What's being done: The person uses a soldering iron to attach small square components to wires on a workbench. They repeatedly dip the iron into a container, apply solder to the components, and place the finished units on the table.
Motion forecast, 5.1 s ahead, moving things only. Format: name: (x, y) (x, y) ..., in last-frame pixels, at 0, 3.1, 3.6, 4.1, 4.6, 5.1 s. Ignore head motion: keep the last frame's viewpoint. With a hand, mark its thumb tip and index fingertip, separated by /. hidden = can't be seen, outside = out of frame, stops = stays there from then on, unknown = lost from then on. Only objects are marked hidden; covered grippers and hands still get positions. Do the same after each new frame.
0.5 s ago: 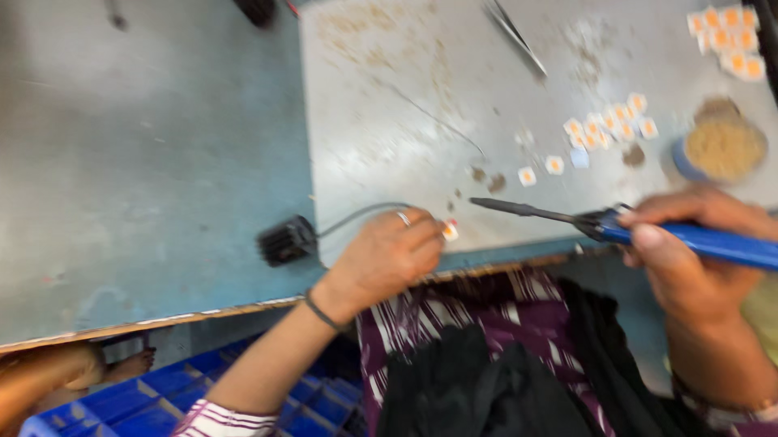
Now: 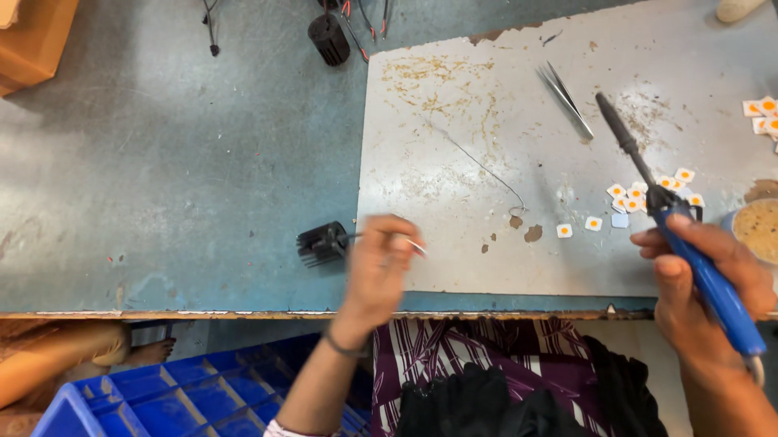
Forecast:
blue soldering iron: (681, 231) hidden hidden (709, 186) (620, 273) (669, 249)
black heat sink with LED chip on its wire: (323, 244) (175, 82) stops
black heat sink with mounted LED: hidden hidden (250, 4) (241, 61) (439, 227) (285, 135)

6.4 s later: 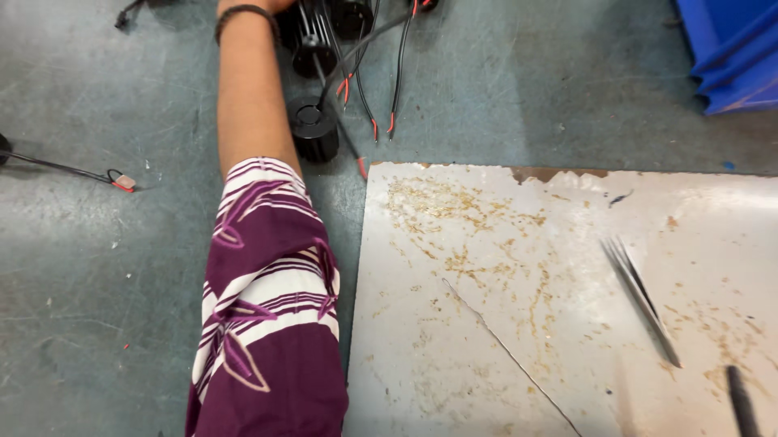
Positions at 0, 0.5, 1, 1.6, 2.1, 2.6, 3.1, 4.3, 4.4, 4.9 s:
blue soldering iron: hidden hidden (763, 408) outside outside outside outside outside outside outside
black heat sink with red-tipped wire: hidden hidden hidden hidden outside outside outside outside outside (227, 412)
black heat sink with red-tipped wire: hidden hidden hidden hidden hidden hidden outside outside outside (280, 419)
black heat sink with plug cable: hidden hidden hidden hidden (286, 434) outside outside outside outside (296, 377)
black heat sink with plug cable: hidden hidden hidden (310, 247) (378, 436) outside outside stops
black heat sink with red-tipped wire: (314, 130) (314, 130) (338, 157) (372, 195) (426, 341) (429, 360) (446, 370) stops

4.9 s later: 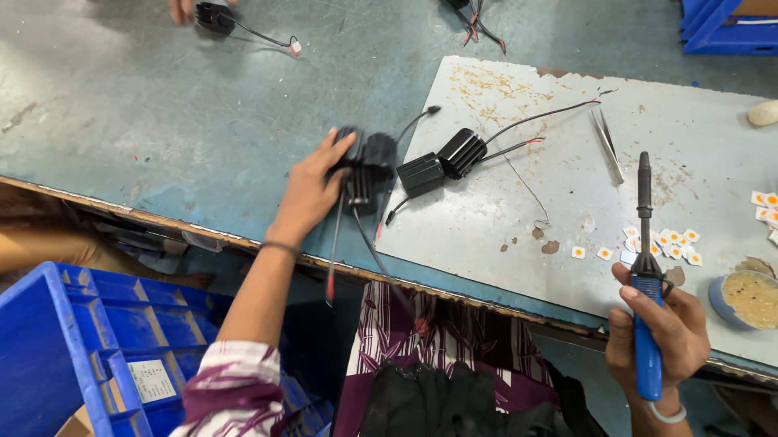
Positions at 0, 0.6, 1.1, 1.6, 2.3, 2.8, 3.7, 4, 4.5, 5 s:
blue soldering iron: (646, 277) (649, 287) (645, 292) (643, 296) outside outside (678, 283) (662, 288) (659, 295) (679, 291)
black heat sink with red-tipped wire: (346, 146) (368, 114) (368, 114) (368, 139) (361, 162) (356, 175) stops
black heat sink with red-tipped wire: (359, 188) (379, 150) (380, 165) (379, 174) (399, 195) (416, 213) stops
black heat sink with plug cable: (379, 155) (405, 138) stops
round blue flux tin: (745, 300) (745, 300) (745, 300) (745, 300) (745, 300) (756, 324) (595, 298) (588, 299) (585, 303) (599, 300)
left hand: (342, 172)/(350, 133) (341, 210)/(345, 206) (463, 255)/(486, 244) (491, 234)/(491, 226) (478, 188)/(474, 188) (541, 280)/(551, 266) (546, 285)/(544, 279) (544, 286)/(536, 282) (547, 289)/(539, 283) (548, 287)/(542, 280)
right hand: (610, 302)/(626, 289) (614, 313)/(630, 302) (607, 313)/(624, 301) (608, 315)/(620, 304) (758, 361)/outside (715, 334)/outside (585, 318)/(657, 302) (581, 318)/(642, 310) (574, 322)/(632, 315) (587, 320)/(654, 310)

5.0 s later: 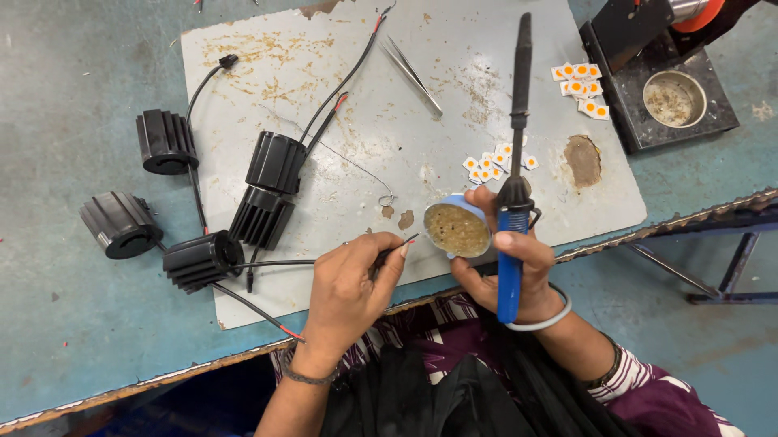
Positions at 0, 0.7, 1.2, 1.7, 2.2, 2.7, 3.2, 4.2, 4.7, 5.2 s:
blue soldering iron: (514, 197) (485, 219) (475, 222) (494, 210) (479, 222) (483, 217) (650, 185) (438, 182) (419, 165) hidden
black heat sink with red-tipped wire: (122, 225) (122, 225) (122, 225) (122, 225) (122, 225) (122, 225) (122, 225) (122, 225) outside (116, 174)
black heat sink with red-tipped wire: (203, 260) (202, 259) (200, 259) (200, 257) (198, 256) (195, 255) (199, 254) (211, 238) (86, 218) (99, 237)
round blue flux tin: (457, 227) (437, 244) (432, 247) (441, 238) (430, 251) (433, 246) (565, 204) (556, 188) stops
white and orange square LED chip: (429, 208) (429, 208) (429, 208) (429, 208) (429, 208) (429, 208) (429, 208) (419, 215) (435, 183) (444, 165)
left hand: (403, 249)/(395, 245) (401, 254)/(389, 252) (399, 255)/(388, 251) (393, 247)/(385, 244) (390, 247)/(381, 246) (386, 247)/(378, 243) (397, 259)/(391, 249) (197, 300)/(202, 282) unknown
right hand: (453, 254)/(498, 238) (440, 267)/(466, 261) (441, 269)/(461, 267) (442, 265)/(476, 249) (434, 278)/(463, 264) (436, 273)/(467, 261) (539, 231)/(618, 210) (431, 226)/(428, 199) (417, 207)/(416, 181) (440, 163)/(444, 141)

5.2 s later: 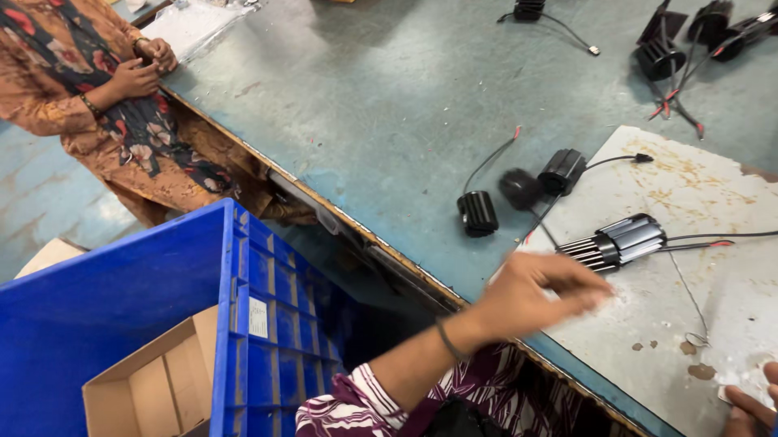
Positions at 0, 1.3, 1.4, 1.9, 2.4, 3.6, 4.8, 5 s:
blue soldering iron: hidden outside (777, 368) (730, 361) (749, 372) outside outside outside
black heat sink with red-tipped wire: (520, 188) (513, 215) (527, 222) (534, 231) (527, 228) (529, 237) (544, 242) (546, 244)
white and orange square LED chip: (725, 392) (700, 377) (700, 372) (664, 378) (673, 380) stops
left hand: (596, 296)/(603, 288) (625, 354)/(629, 344) (620, 376)/(620, 368) (621, 380)/(611, 366) (625, 367)/(627, 362) (661, 380)/(671, 371) (663, 381)/(660, 369) (667, 380)/(659, 369)
right hand: (726, 387)/(754, 374) (721, 394)/(763, 381) (716, 390)/(765, 377) (671, 387)/(722, 369) (688, 385)/(736, 379) (728, 414)/outside outside outside

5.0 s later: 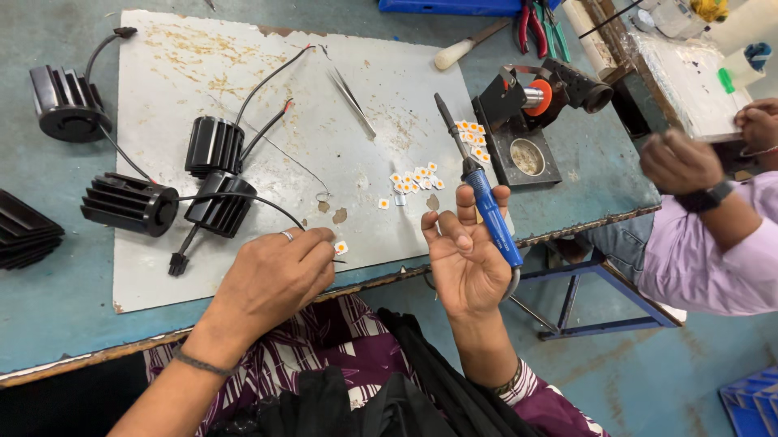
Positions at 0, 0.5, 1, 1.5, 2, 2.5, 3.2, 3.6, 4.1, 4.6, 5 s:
blue soldering iron: (477, 178) (508, 241) (482, 248) (493, 233) (439, 228) (436, 225) (442, 227) (440, 230) (445, 221) (427, 203) (428, 200)
black heat sink with red-tipped wire: (130, 204) (138, 205) (116, 209) (116, 206) (114, 209) stops
right hand: (464, 244)/(500, 189) (443, 267)/(491, 248) (469, 288)/(483, 269) (527, 225)/(513, 226) (447, 223)/(446, 220) (448, 220)/(446, 217) (452, 221)/(452, 222) (449, 226)/(448, 225) (457, 213)/(460, 208) (434, 194)/(435, 196) (435, 190)/(435, 190)

